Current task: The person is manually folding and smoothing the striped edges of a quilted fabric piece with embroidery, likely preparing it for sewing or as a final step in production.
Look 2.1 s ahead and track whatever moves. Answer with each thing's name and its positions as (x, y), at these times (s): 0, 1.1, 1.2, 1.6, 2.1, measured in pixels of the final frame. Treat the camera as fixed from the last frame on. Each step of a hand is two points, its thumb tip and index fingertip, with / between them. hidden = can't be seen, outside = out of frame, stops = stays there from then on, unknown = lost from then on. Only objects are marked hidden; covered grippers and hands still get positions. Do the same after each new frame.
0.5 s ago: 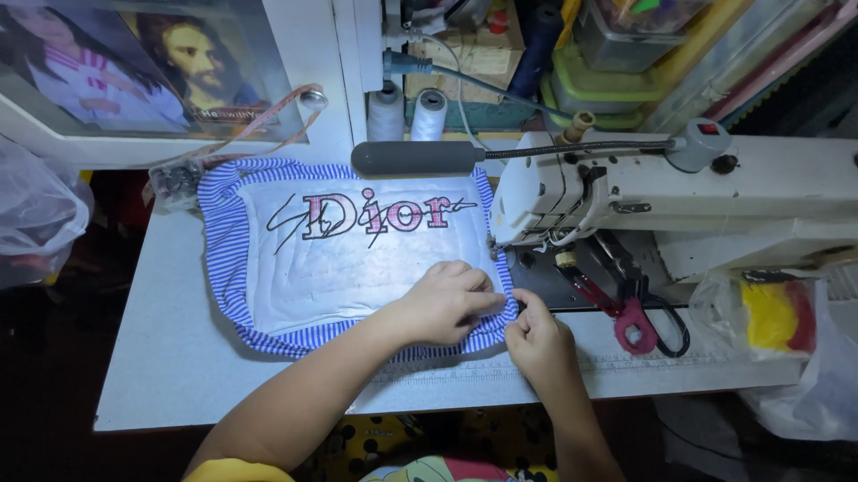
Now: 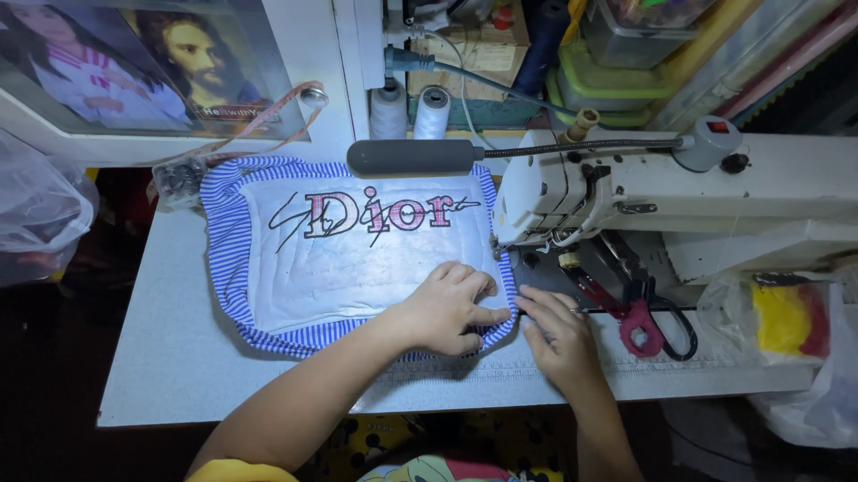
left hand: (483, 342)/(508, 317) (482, 315)/(494, 292) stops
right hand: (527, 320)/(517, 298) (519, 322)/(506, 317) stops

